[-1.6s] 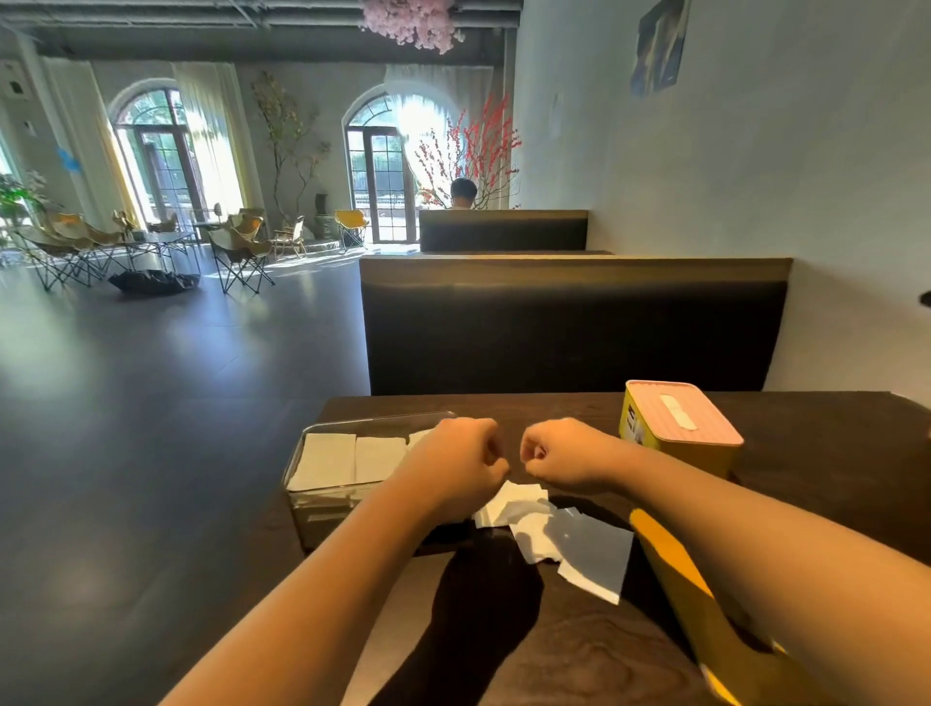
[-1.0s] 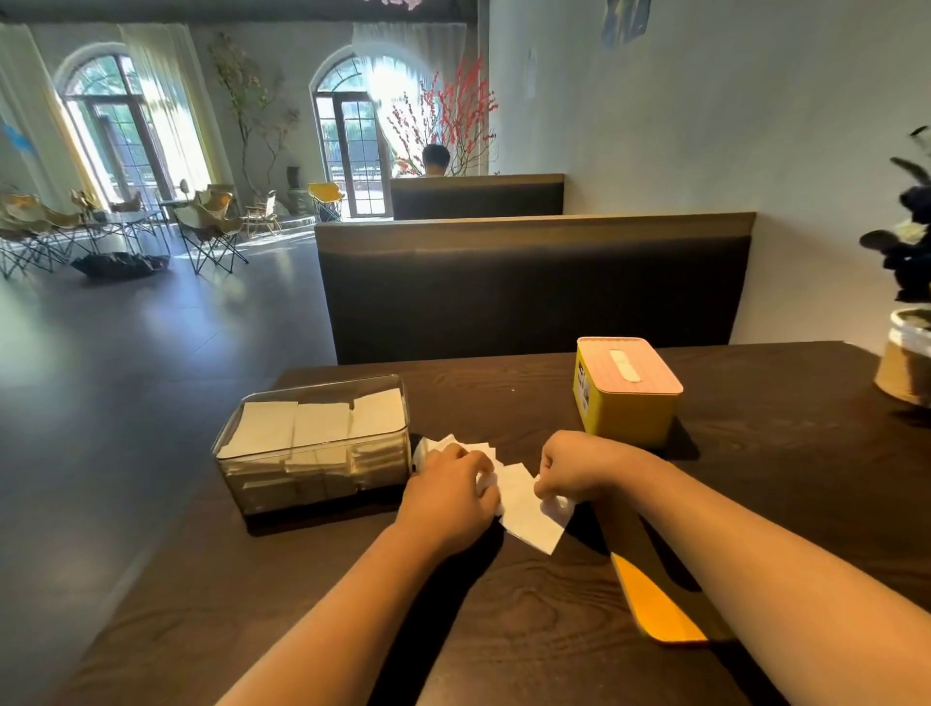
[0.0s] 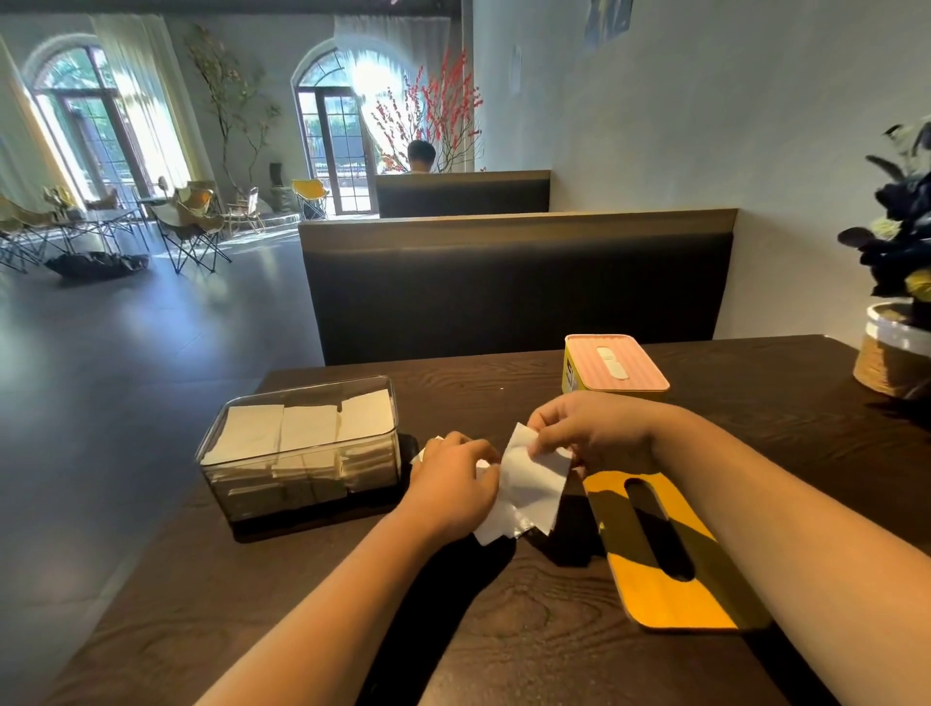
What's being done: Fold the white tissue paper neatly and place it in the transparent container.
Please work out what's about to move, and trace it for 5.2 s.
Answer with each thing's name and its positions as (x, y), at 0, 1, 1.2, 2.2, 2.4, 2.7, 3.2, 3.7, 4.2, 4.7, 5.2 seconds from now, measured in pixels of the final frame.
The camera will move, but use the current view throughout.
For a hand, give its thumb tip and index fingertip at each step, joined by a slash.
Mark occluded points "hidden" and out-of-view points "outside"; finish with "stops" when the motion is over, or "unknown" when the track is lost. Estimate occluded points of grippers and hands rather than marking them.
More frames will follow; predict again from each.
white tissue paper stack: (524, 485) (515, 515) (520, 518) (390, 507) (376, 508) (372, 506) (370, 519) (361, 511) stops
left hand: (498, 462)/(499, 461) (512, 515)/(494, 498) (517, 503)/(495, 475) (398, 495)/(411, 488) (376, 498)/(403, 491) (371, 491)/(399, 484) (349, 456)/(396, 473) (362, 483)/(393, 492) stops
right hand: (527, 452)/(533, 455) (537, 516)/(547, 509) (534, 500)/(545, 500) (463, 475)/(452, 454) (455, 475)/(438, 450) (443, 462)/(445, 454) (367, 452)/(371, 470) (401, 427)/(406, 434) (457, 492)/(428, 453) (447, 502)/(446, 469) (461, 496)/(468, 476)

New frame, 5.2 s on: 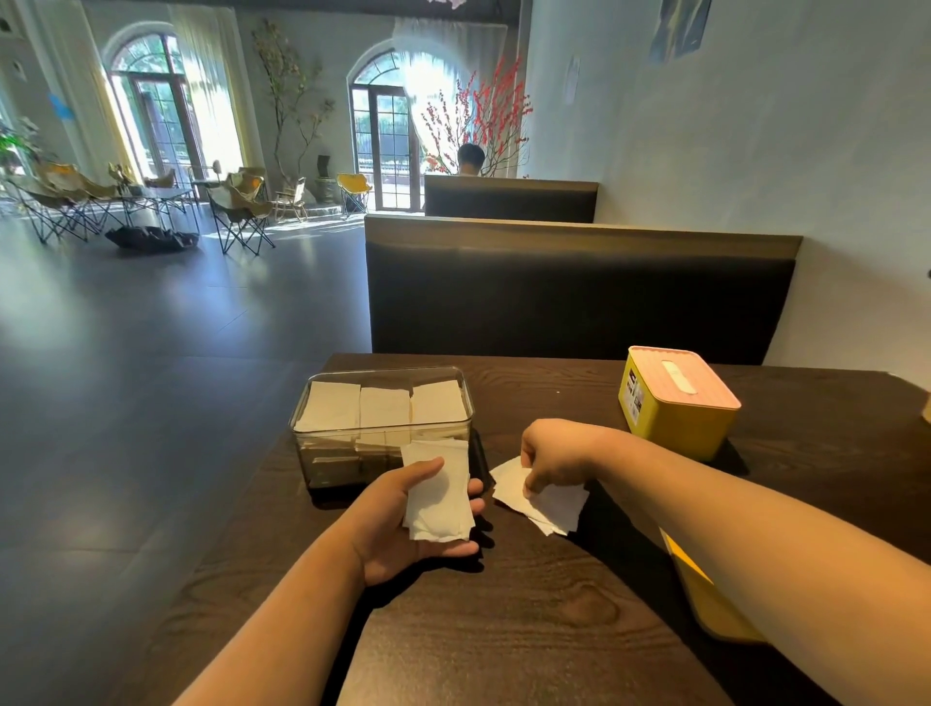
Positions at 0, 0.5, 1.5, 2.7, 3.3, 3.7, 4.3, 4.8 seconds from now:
left hand: (446, 465)/(464, 477) (446, 466)/(465, 478) (448, 466)/(463, 476) (423, 448)/(464, 458) (420, 431)/(465, 448) (422, 431)/(467, 449) (418, 431)/(471, 459) (464, 472)/(477, 475)
right hand: (524, 489)/(530, 471) (526, 479)/(527, 473) (514, 484)/(496, 450) (444, 441)/(459, 433) (448, 443)/(458, 452) (460, 428)/(467, 440) (456, 429)/(461, 432) (449, 448)/(449, 436)

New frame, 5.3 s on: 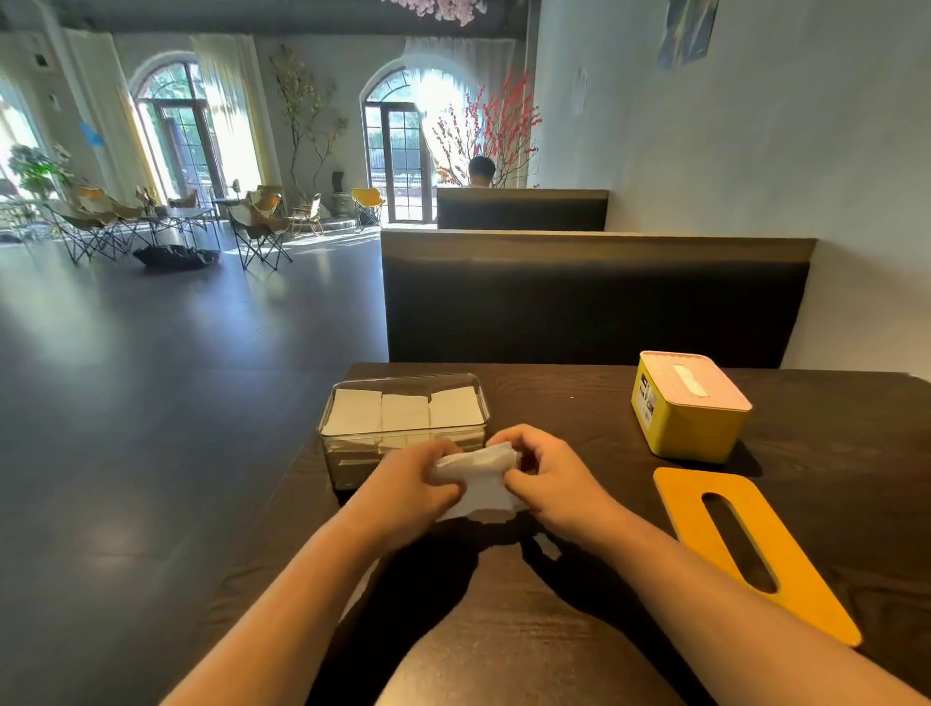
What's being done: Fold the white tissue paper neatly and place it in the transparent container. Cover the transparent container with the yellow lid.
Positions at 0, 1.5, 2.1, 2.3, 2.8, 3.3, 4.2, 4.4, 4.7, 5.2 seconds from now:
white tissue paper stack: (477, 477) (414, 406) (389, 411) (389, 411) (389, 411) (389, 411) (389, 411) hidden hidden hidden
yellow slotted lid: (746, 546) (746, 546) (746, 546) (746, 546) outside (832, 571) (363, 348) (363, 365) (375, 369) (386, 373)
left hand: (465, 487)/(471, 462) (392, 412)/(397, 414) (504, 406)/(484, 407) (603, 467)/(584, 471) (718, 514)/(696, 513) (627, 478)/(648, 487) (345, 364)/(336, 370) (352, 392)/(330, 401) (360, 391)/(330, 396) (364, 394)/(330, 382)
right hand: (501, 477)/(486, 450) (392, 392)/(377, 376) (501, 389)/(498, 392) (594, 421)/(590, 433) (743, 512)/(770, 483) (666, 486)/(668, 494) (436, 372)/(441, 343) (432, 386)/(432, 359) (436, 391)/(438, 368) (433, 389)/(438, 358)

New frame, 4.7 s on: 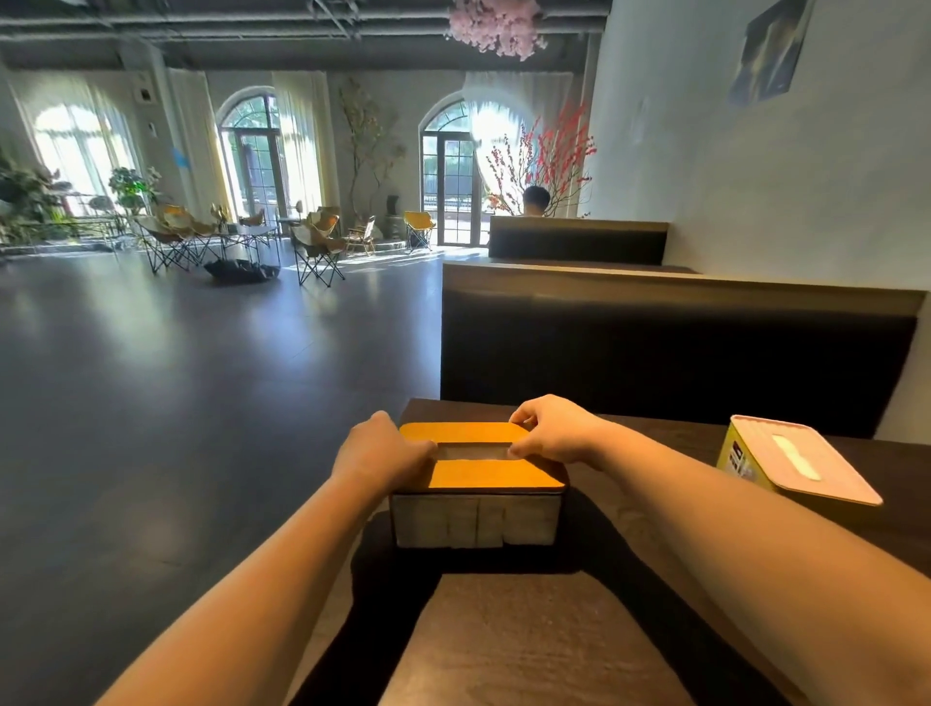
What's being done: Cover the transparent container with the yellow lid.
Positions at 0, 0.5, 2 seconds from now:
yellow slotted lid: (476, 454) (475, 456) (614, 482)
transparent container: (476, 502) (476, 502) (618, 551)
yellow tissue box with pink top: (796, 470) (796, 470) (702, 510)
left hand: (427, 443)/(395, 444) (430, 445)/(396, 428) (582, 440)/(578, 418)
right hand: (506, 449)/(508, 422) (504, 447)/(507, 410) (655, 449)/(665, 475)

